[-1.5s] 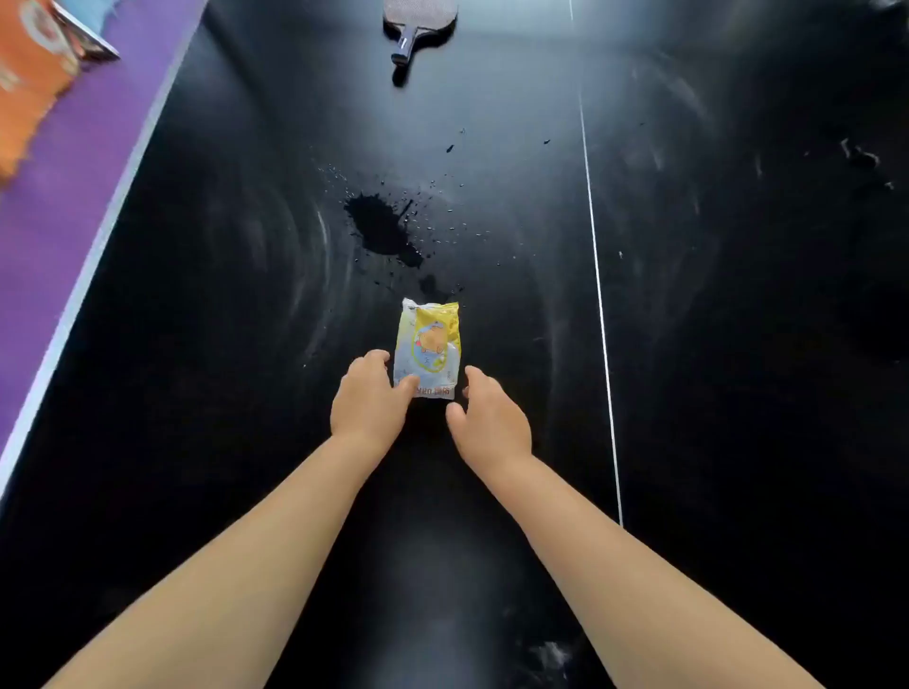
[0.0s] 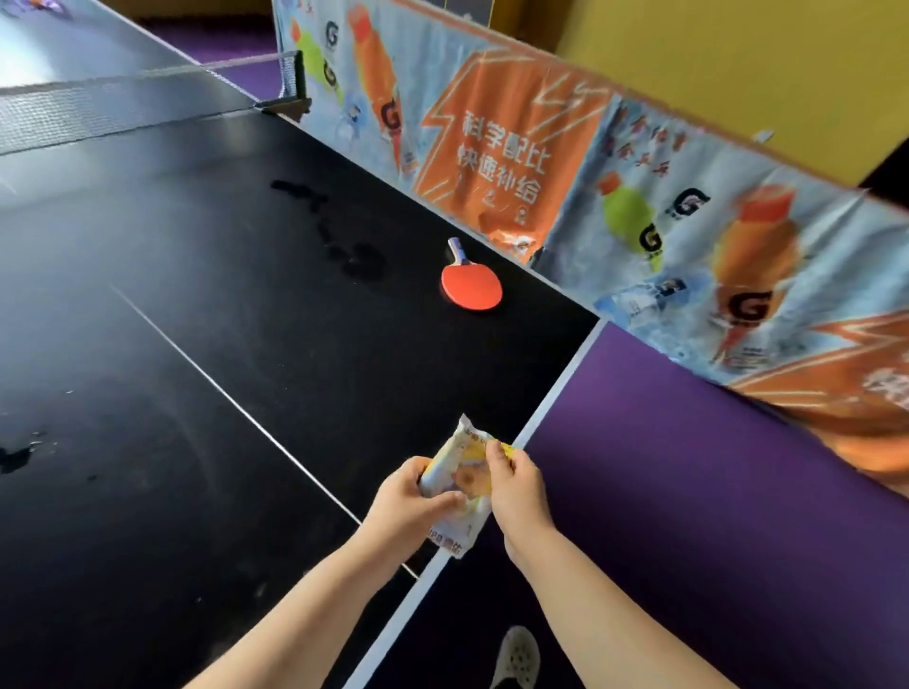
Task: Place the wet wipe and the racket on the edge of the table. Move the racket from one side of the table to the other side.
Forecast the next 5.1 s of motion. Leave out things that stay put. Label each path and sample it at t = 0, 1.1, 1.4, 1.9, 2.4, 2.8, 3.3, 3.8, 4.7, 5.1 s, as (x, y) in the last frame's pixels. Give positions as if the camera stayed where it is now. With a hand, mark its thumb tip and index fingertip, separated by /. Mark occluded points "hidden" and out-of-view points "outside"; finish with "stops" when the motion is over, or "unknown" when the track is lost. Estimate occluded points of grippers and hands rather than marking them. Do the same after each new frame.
yellow and white wet wipe pack: (463, 483) (546, 330) (546, 331) (542, 342) (542, 342) (545, 341) (556, 345) (568, 337) hidden hidden
red table tennis racket with blue handle: (470, 281) (470, 281) (470, 281) (470, 281) (480, 275) (506, 272) (547, 290) (567, 282) (600, 265) hidden
left hand: (464, 500)/(454, 480) (558, 322)/(553, 324) (571, 324)/(568, 330) (504, 290)/(493, 293) (494, 285)/(473, 290) (531, 292)/(515, 298) (547, 317)/(539, 319) (568, 313)/(548, 310) (617, 415)/(595, 419) outside
right hand: (495, 438)/(484, 453) (637, 292)/(629, 304) (602, 276)/(595, 282) (517, 247)/(519, 254) (476, 247)/(465, 248) (526, 259)/(525, 257) (574, 304)/(580, 294) (583, 292)/(579, 296) (574, 372)/(569, 379) (644, 680)/(629, 671)

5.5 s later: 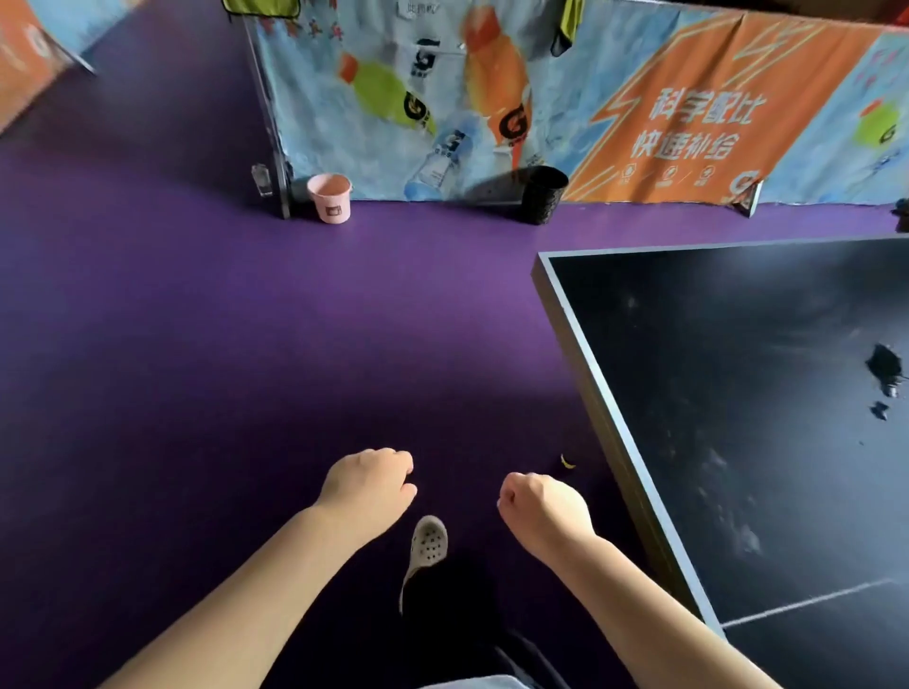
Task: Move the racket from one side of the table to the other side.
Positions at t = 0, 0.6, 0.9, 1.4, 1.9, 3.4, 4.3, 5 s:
left hand: (413, 470)/(413, 457) (366, 230)/(362, 232) (365, 156)/(365, 162) (454, 121)/(455, 126) (559, 102)/(558, 107) (877, 193)/(869, 199) outside outside
right hand: (502, 486)/(505, 495) (447, 243)/(447, 253) (438, 182)/(439, 192) (499, 149)/(496, 157) (594, 129)/(589, 137) (878, 224)/(869, 229) outside outside

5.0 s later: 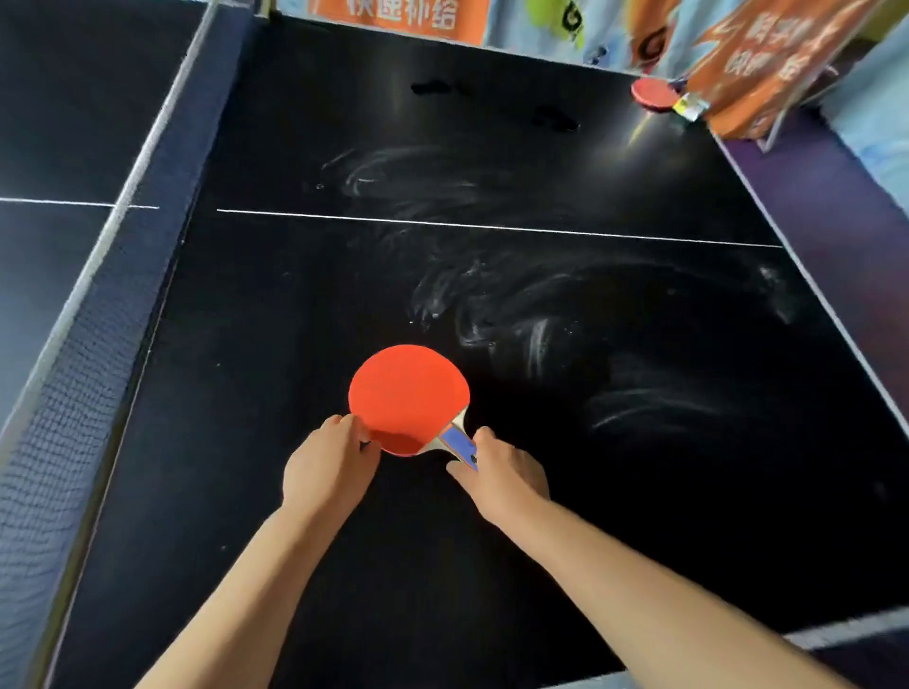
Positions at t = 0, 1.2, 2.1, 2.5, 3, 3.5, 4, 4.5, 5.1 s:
red table tennis racket with blue handle: (412, 402) outside outside outside outside outside (873, 91) (779, 37) (701, 31)
left hand: (368, 428)/(370, 439) outside outside outside outside outside (842, 116)/(824, 105) (751, 69)/(738, 66) (690, 63)/(679, 63)
right hand: (449, 459)/(480, 456) outside outside outside outside outside (866, 114)/(852, 108) (779, 54)/(772, 53) (689, 44)/(679, 45)

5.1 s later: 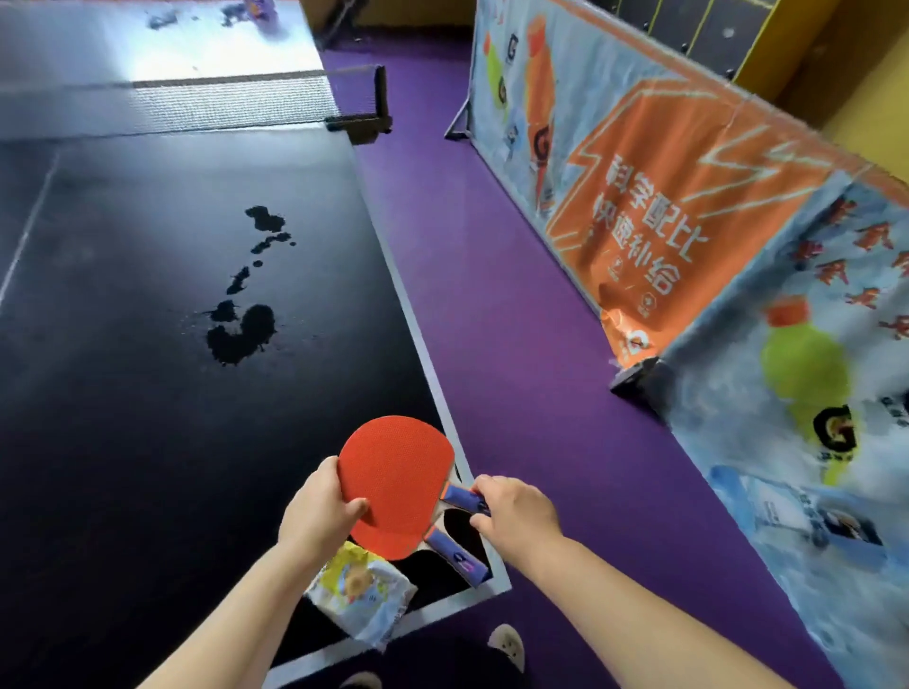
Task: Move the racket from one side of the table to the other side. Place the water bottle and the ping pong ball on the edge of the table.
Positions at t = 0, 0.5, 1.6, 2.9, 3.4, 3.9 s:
red table tennis racket with blue handle: (399, 473) (386, 491) (358, 504) stops
left hand: (364, 498)/(347, 469) (360, 508)/(336, 475) (530, 367)/(521, 356) (442, 115)/(440, 118) (426, 65)/(423, 71) (388, 25)/(385, 31)
right hand: (475, 505)/(477, 488) (449, 507)/(457, 499) (569, 346)/(558, 347) (477, 116)/(476, 124) (451, 73)/(452, 81) (408, 30)/(409, 37)

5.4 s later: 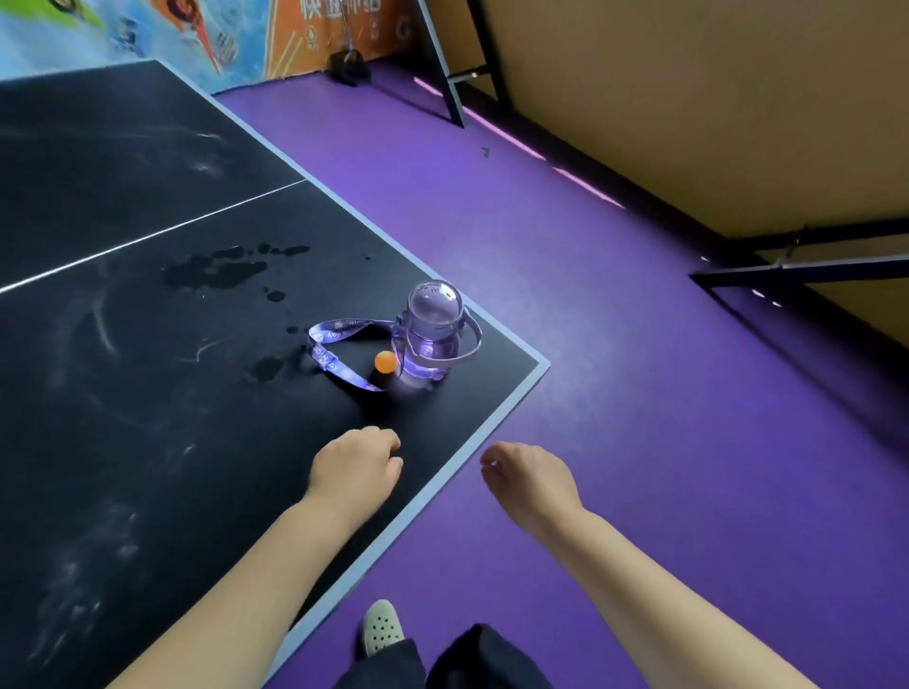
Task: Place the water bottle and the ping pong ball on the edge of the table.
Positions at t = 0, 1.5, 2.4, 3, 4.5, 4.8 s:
purple water bottle with strap: (430, 334) (426, 325) outside hidden hidden hidden
orange ping pong ball: (385, 362) (380, 314) outside hidden hidden hidden
left hand: (394, 446)/(398, 432) (394, 317)/(388, 287) outside unknown
right hand: (493, 457)/(485, 458) (440, 326)/(428, 279) outside unknown

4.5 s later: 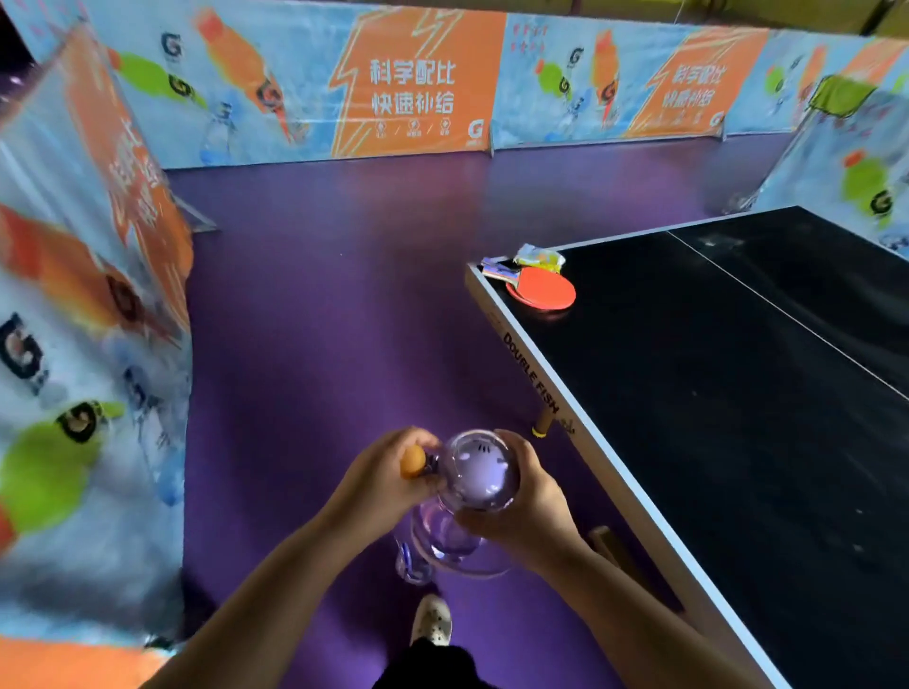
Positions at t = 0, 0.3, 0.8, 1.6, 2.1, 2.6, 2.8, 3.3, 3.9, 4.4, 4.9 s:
purple water bottle with strap: (466, 493) (449, 337) (422, 224) (559, 189) (599, 227) (595, 239) (595, 246) (597, 250) (595, 246) (593, 223) (593, 223)
orange ping pong ball: (413, 460) (400, 287) (359, 173) (502, 126) (566, 175) (588, 209) (584, 218) (577, 234) (566, 236) (564, 214) hidden
left hand: (447, 483)/(443, 454) (424, 328)/(423, 299) (368, 211)/(380, 192) (503, 153)/(513, 144) (566, 196)/(575, 193) (580, 225)/(593, 223) (566, 234)/(588, 226) (568, 248)/(581, 247) (558, 247)/(572, 248) (571, 206)/(584, 199) (611, 149)/(618, 149)
right hand: (457, 520)/(484, 438) (436, 342)/(465, 295) (405, 212)/(436, 199) (547, 182)/(579, 170) (589, 217)/(623, 213) (584, 228)/(615, 230) (584, 232)/(618, 242) (581, 234)/(624, 249) (582, 230)/(623, 244) (588, 206)/(615, 204) (617, 162)/(625, 165)

